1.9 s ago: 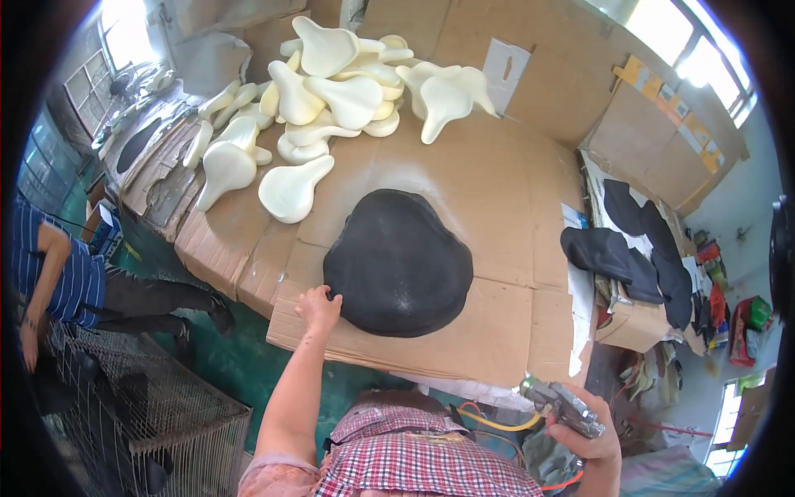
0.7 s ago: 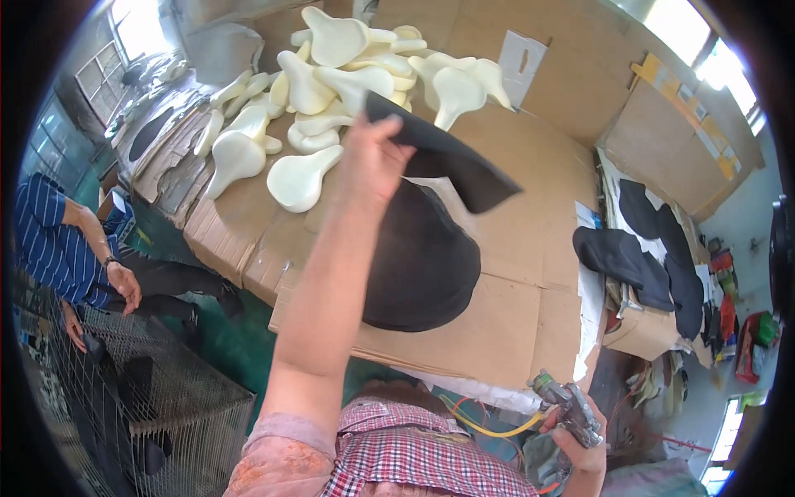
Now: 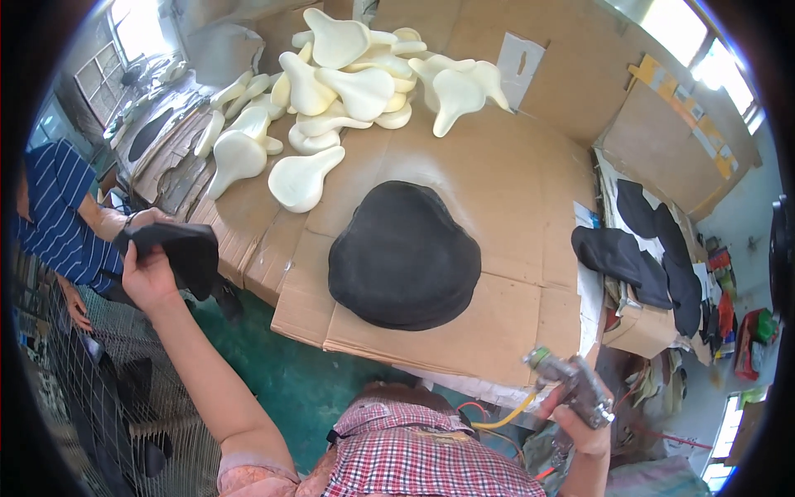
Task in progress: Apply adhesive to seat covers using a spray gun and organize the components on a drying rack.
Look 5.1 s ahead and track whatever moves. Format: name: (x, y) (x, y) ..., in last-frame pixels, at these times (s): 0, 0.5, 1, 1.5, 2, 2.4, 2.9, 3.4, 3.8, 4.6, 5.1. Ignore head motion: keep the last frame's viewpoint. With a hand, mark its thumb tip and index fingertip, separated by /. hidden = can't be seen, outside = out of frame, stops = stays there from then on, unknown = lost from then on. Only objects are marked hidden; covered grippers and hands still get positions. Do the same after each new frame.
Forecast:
metal spray gun: (576, 384) (572, 396) (586, 366) (577, 407) (573, 400) (596, 395) (597, 394) (586, 387) (582, 370) (592, 390) (601, 400)
black seat cover: (180, 248) (76, 256) hidden hidden hidden hidden hidden hidden hidden hidden hidden
black seat cover: (404, 255) (404, 255) (404, 255) (409, 254) (437, 180) (243, 171) (126, 208) (43, 329) hidden hidden hidden
black seat cover: hidden hidden hidden hidden (402, 255) (402, 255) (402, 255) (402, 255) (409, 254) (438, 220) (248, 189)
left hand: (130, 246)/(131, 228) (223, 247)/(219, 237) (344, 285)/(342, 281) (349, 275)/(336, 272) (382, 136)/(372, 118) (166, 171)/(162, 158) (116, 248)/(117, 235) (336, 279)/(329, 272) (341, 275)/(337, 270) (389, 187)/(380, 162) (160, 180)/(161, 159)
right hand: (556, 417)/(566, 365) (550, 431)/(565, 376) (565, 397)/(575, 352) (555, 440)/(564, 393) (559, 429)/(573, 381) (576, 425)/(587, 382) (581, 419)/(594, 375) (564, 416)/(576, 368) (560, 401)/(574, 354) (578, 416)/(591, 371) (585, 425)/(598, 381)

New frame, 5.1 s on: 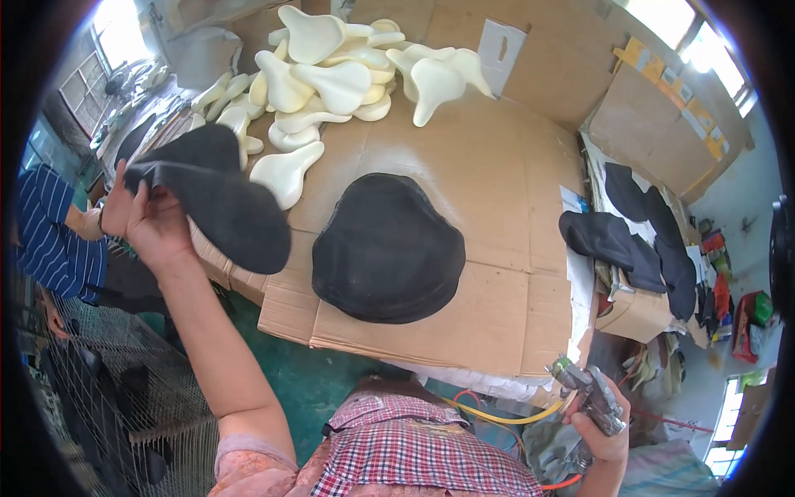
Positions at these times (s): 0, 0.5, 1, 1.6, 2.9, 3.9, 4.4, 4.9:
metal spray gun: (593, 394) (575, 366) (580, 373) (563, 402) (573, 422) (570, 400) (574, 396) (578, 372)
black seat cover: (217, 193) (124, 208) (45, 320) hidden hidden hidden hidden hidden
black seat cover: (389, 248) (389, 248) (389, 248) (392, 247) (187, 235) hidden hidden hidden
left hand: (140, 188)/(141, 167) (137, 259)/(134, 250) (331, 281)/(324, 275) (331, 273)/(320, 267) (134, 238)/(132, 224) (325, 288)/(318, 284) (319, 278)/(320, 277) (334, 279)/(328, 266)
right hand: (576, 419)/(588, 373) (555, 395)/(567, 349) (561, 406)/(574, 355) (544, 432)/(546, 388) (564, 446)/(570, 401) (553, 430)/(562, 379) (554, 427)/(563, 382) (563, 399)/(573, 352)

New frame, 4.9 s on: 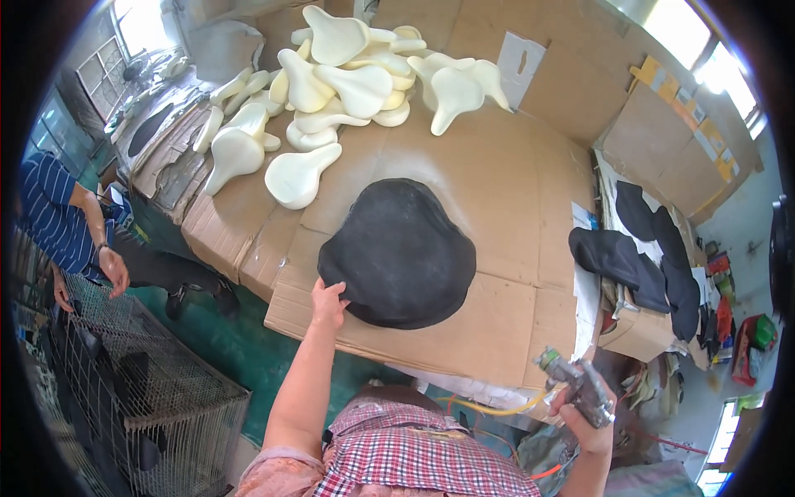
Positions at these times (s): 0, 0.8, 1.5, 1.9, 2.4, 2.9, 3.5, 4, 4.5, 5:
metal spray gun: (580, 384) (586, 422) (572, 415) (560, 412) (582, 404) (569, 409) (523, 283) (410, 317) (263, 360) (216, 387)
black seat cover: (396, 252) (199, 247) hidden hidden hidden hidden hidden hidden hidden hidden
black seat cover: hidden (398, 252) (398, 252) (400, 251) (397, 249) (399, 247) (356, 166) (143, 311) (68, 398) (108, 438)
left hand: (342, 281)/(336, 268) (150, 248)/(147, 233) (331, 277)/(325, 270) (334, 275)/(330, 270) (338, 273)/(327, 267) (354, 273)/(342, 265) (310, 115)/(290, 90) (92, 304)/(83, 296) (79, 426)/(70, 423) (147, 488)/(153, 494)
right hand: (564, 409)/(576, 365) (569, 449)/(578, 405) (557, 439)/(570, 393) (546, 442)/(554, 396) (564, 431)/(577, 387) (555, 434)/(561, 386) (527, 299)/(524, 295) (417, 339)/(407, 331) (275, 381)/(262, 366) (229, 403)/(208, 385)

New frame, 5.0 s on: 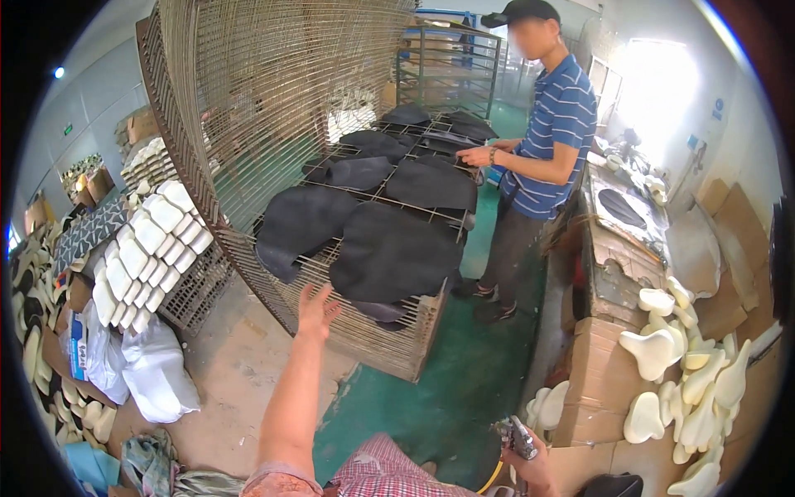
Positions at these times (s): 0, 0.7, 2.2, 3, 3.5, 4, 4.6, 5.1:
metal spray gun: (517, 437) (431, 413) outside (240, 346) (242, 252) (274, 238) (307, 223) (320, 223)
wire drying rack: (317, 217) (317, 217) (399, 278) (414, 155) (414, 155) (414, 155) (414, 155) (428, 144)
left hand: (324, 287)/(309, 283) (182, 200)/(193, 200) (279, 328)/(306, 322) (173, 274)/(178, 270) (175, 223)/(180, 222) (245, 146)/(255, 149) (315, 107)/(322, 108) (370, 94)/(374, 89)
right hand: (504, 453)/(512, 426) (415, 419)/(430, 405) outside (231, 356)/(242, 341) (234, 259)/(240, 256) (269, 225)/(276, 227) (296, 221)/(311, 222) (327, 226)/(343, 223)

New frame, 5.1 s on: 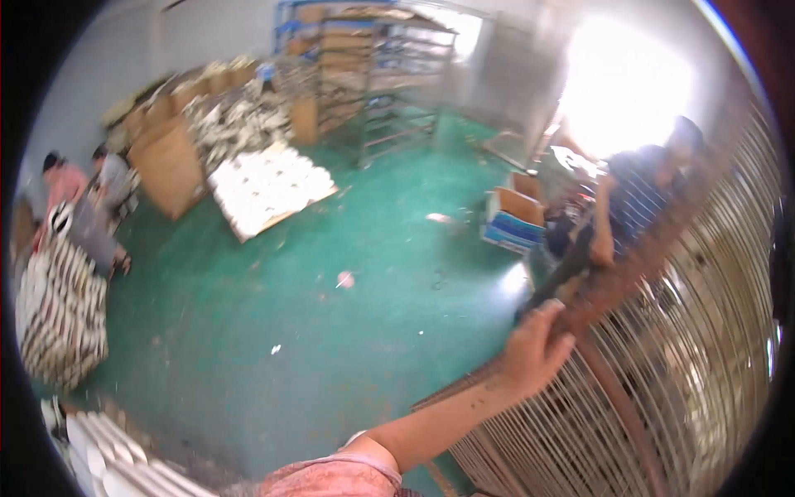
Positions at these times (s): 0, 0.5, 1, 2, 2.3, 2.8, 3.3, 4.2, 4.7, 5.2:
metal spray gun: outside outside (471, 491) (475, 493) (472, 488) outside outside hidden hidden hidden
wire drying rack: (634, 398) (612, 351) (622, 389) (644, 386) (653, 382) (639, 401) (680, 391) (564, 364) stops
left hand: (555, 334)/(546, 302) (557, 340)/(553, 304) (552, 340)/(549, 306) (553, 321)/(551, 291) (548, 301)/(546, 276) (535, 228)/(524, 218) (541, 463)/(539, 458) outside outside outside
right hand: outside/(487, 493) (471, 459)/(475, 439) (463, 486)/(477, 470) (468, 489)/(484, 476) (465, 486)/(482, 472) outside outside unknown

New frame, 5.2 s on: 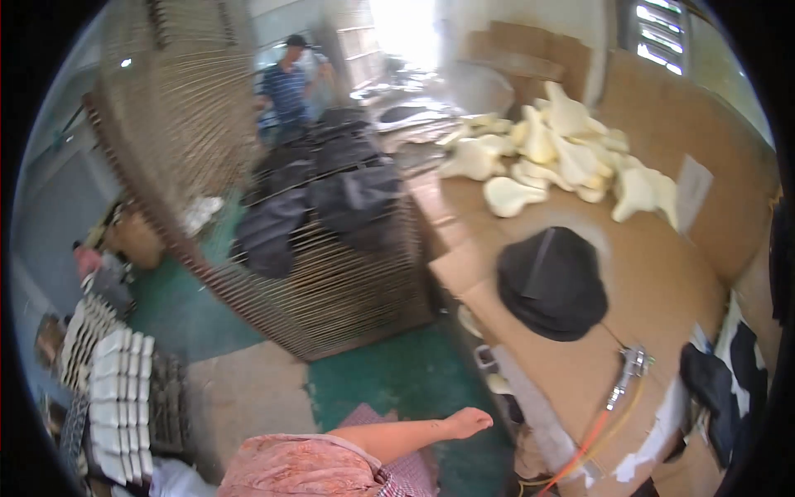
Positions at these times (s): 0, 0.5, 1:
left hand: (489, 425)/(492, 427) (294, 449)/(289, 440) (298, 410)/(301, 408)

